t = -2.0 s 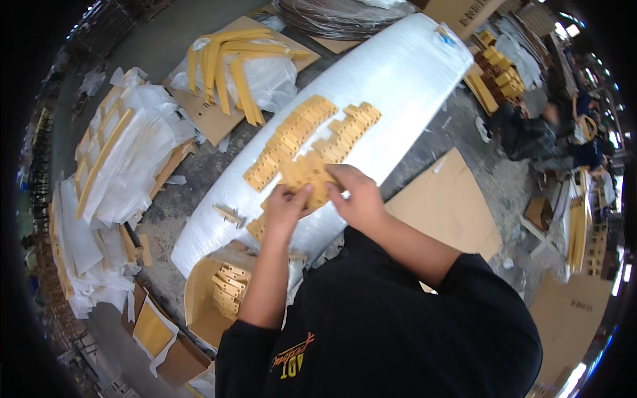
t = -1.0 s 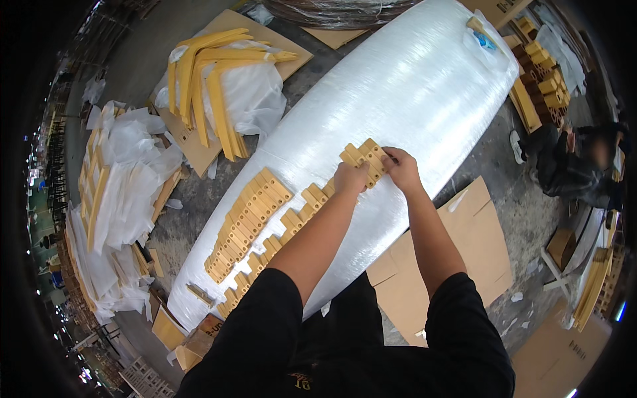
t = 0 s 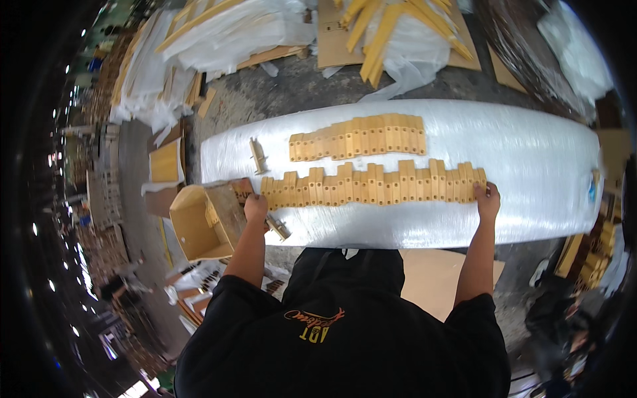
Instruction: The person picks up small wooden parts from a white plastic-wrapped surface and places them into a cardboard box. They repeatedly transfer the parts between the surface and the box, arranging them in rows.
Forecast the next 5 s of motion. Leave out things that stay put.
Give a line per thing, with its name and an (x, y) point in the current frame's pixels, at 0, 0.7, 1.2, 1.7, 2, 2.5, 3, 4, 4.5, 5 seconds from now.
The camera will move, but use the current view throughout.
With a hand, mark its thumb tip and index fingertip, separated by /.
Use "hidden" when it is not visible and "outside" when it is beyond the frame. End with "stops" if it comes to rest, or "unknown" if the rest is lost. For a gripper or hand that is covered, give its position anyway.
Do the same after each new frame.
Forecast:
open cardboard box: (209, 219) (209, 219) (209, 219) (209, 219) (211, 218) (223, 218) (220, 223) (230, 212) (222, 204) (209, 216)
long row of drilled wooden blocks: (366, 187) (362, 184) (363, 183) (335, 187) stops
bunch of drilled wooden blocks: hidden hidden hidden hidden (242, 222) (242, 222) (259, 213) (241, 227) (188, 238) (310, 256)
left hand: (263, 195)/(260, 196) (274, 185)/(271, 192) (272, 182)/(270, 190) (255, 219)/(263, 213) (171, 229)/(172, 227) (196, 227)/(200, 222) (194, 235)/(197, 228) (197, 222)/(200, 215) (191, 215)/(194, 211) (181, 235)/(183, 227)
right hand: (475, 180)/(484, 180) (471, 182)/(481, 180) (470, 184)/(489, 181) (474, 194)/(480, 195) (332, 196)/(331, 197) (240, 211)/(244, 194) (255, 221)/(274, 201) (232, 231)/(255, 218) (184, 250)/(204, 221) (296, 257)/(339, 242)

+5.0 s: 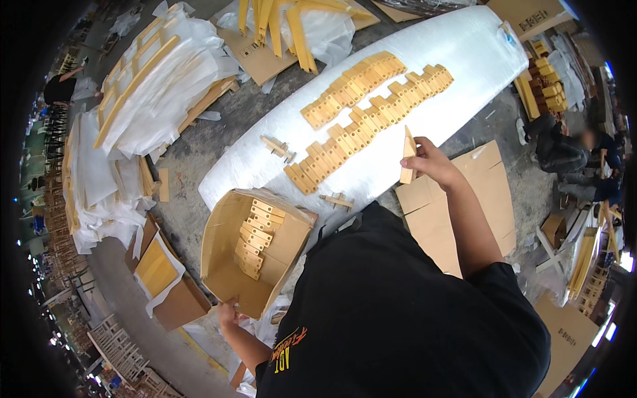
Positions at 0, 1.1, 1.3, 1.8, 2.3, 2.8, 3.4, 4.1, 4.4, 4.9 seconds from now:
open cardboard box: (256, 249) (220, 194) (227, 214) (227, 216) (223, 214) (223, 216) (231, 220) stops
bunch of drilled wooden blocks: (408, 157) (420, 196) (417, 183) (422, 158) (399, 163) (402, 191) (418, 182) (415, 129) stops
left hand: (236, 292)/(233, 284) (233, 244)/(234, 236) (246, 256)/(251, 249) (234, 276)/(245, 282) (253, 271)/(264, 266) (235, 264)/(239, 260) (213, 274)/(213, 274) (333, 171)/(321, 154) (403, 158)/(393, 152) (406, 143)/(389, 146)
right hand: (402, 162)/(411, 143) (411, 197)/(422, 187) (406, 187)/(417, 176) (415, 162)/(422, 151) (390, 168)/(402, 154) (389, 198)/(410, 182) (405, 186)/(428, 178) (406, 142)/(425, 126) (421, 138)/(431, 127) (421, 135)/(429, 121)

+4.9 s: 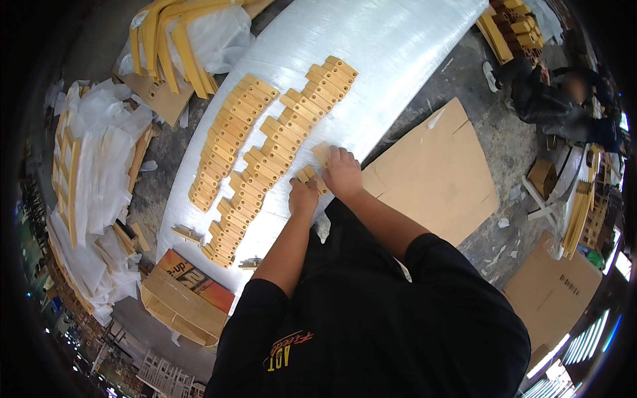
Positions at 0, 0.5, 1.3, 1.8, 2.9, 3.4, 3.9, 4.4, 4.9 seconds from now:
bunch of drilled wooden blocks: (315, 166) (308, 180) (313, 187) (328, 122) (364, 43) (365, 40) (366, 41) (349, 48) (339, 52)
left hand: (314, 176)/(297, 182) (322, 181)/(296, 184) (322, 189)/(301, 185) (321, 117)/(326, 125) (267, 204)/(276, 208) (254, 207)/(265, 208) (255, 217)/(264, 219) (247, 228)/(255, 228) (250, 240)/(257, 240)
right hand: (323, 172)/(332, 147) (366, 135)/(382, 115) (357, 49)/(354, 46) (336, 137)/(335, 114) (374, 51)/(379, 45) (377, 38)/(379, 33) (383, 37)/(381, 35) (354, 48)/(368, 39) (333, 58)/(357, 35)

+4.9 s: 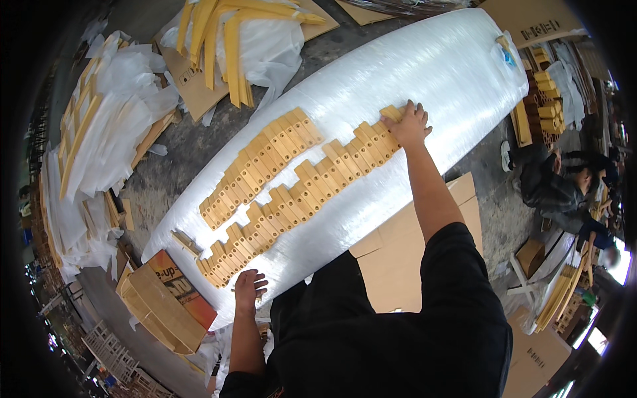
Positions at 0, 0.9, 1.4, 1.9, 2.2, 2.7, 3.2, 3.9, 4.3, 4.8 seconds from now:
open cardboard box: (165, 301) (165, 301) (165, 301) (165, 301) (165, 301) (170, 290) (181, 269) (202, 279) (199, 283) (196, 290)
long row of drilled wooden blocks: (297, 201) (294, 205) (288, 221) (285, 221) (278, 228) (266, 230) stops
bunch of drilled wooden blocks: (396, 120) (399, 128) (384, 145) (384, 145) (380, 140) (387, 147) (387, 147) hidden hidden hidden
left hand: (251, 270)/(257, 270) (196, 262)/(205, 269) (195, 276)/(200, 277) (195, 277)/(199, 277) (202, 291)/(200, 290) (158, 347)/(152, 351) (175, 328)/(173, 324) (180, 334)/(177, 328) (173, 330)/(169, 324) (175, 332)/(170, 326)
right hand: (382, 118)/(410, 102) (405, 111)/(416, 115) (393, 127)/(406, 129) (393, 126)/(407, 126) (404, 125)/(423, 129) (345, 223)/(350, 217) (262, 296)/(264, 280) (184, 331)/(181, 323) (180, 290)/(167, 269) (180, 289)/(159, 268)

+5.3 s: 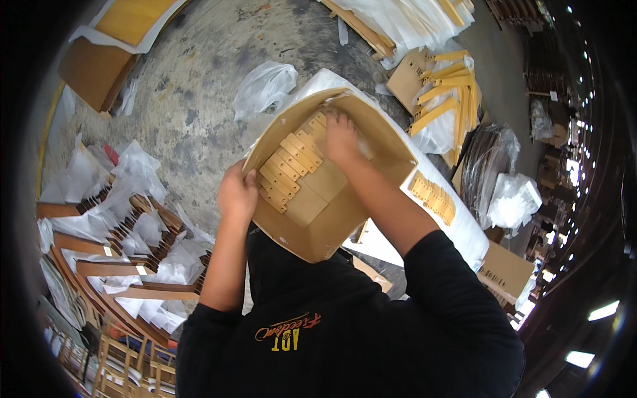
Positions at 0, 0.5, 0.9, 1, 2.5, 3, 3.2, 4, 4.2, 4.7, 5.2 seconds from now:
open cardboard box: (324, 174) (301, 152) (293, 146) (311, 158) (306, 169) (296, 163) (295, 164) (293, 166) (293, 165) (280, 160) (369, 85)
bunch of drilled wooden blocks: (277, 186) (277, 186) (277, 186) (277, 186) (277, 171) (277, 174) (279, 179) (273, 179) (272, 180) (271, 169) (338, 318)
short row of drilled wooden blocks: (307, 145) (316, 184) stops
left hand: (252, 173)/(248, 160) (280, 214)/(267, 209) (233, 145)/(223, 139) (255, 169)/(244, 167) (284, 180)/(263, 144) (285, 176)/(265, 146) (288, 182)/(275, 144) (280, 183)/(261, 145) (277, 185)/(261, 147) (282, 170)/(264, 134) (322, 347)/(293, 198)
right hand: (318, 140)/(329, 114) (342, 223)/(343, 213) (349, 211)/(351, 203) (362, 198)/(368, 191) (372, 236)/(375, 226) (349, 229)/(350, 223) (347, 225)/(347, 221) (350, 227)/(350, 221) (352, 227)/(357, 207) (355, 200)/(360, 187) (430, 184)/(431, 166)

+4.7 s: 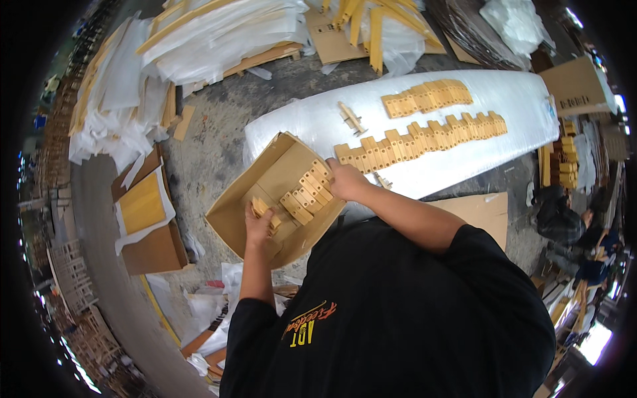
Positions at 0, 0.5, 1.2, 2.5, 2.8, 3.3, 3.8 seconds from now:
open cardboard box: (279, 199) (255, 115) (502, 137) (522, 164) (521, 163) (445, 145) (308, 248)
bunch of drilled wooden blocks: (265, 213) (220, 290) (319, 165) (326, 167) (325, 167) (350, 169) hidden
left hand: (274, 207)/(251, 197) (229, 305)/(203, 238) (337, 169)/(306, 153) (329, 168)/(306, 168) (329, 169)/(311, 169) (322, 169)/(325, 165) (275, 298)/(259, 281)
right hand: (332, 180)/(331, 167) (345, 116)/(338, 102) (529, 204)/(530, 194) (533, 225)/(533, 219) (534, 225)/(534, 217) (510, 180)/(508, 163) (374, 219)/(367, 201)

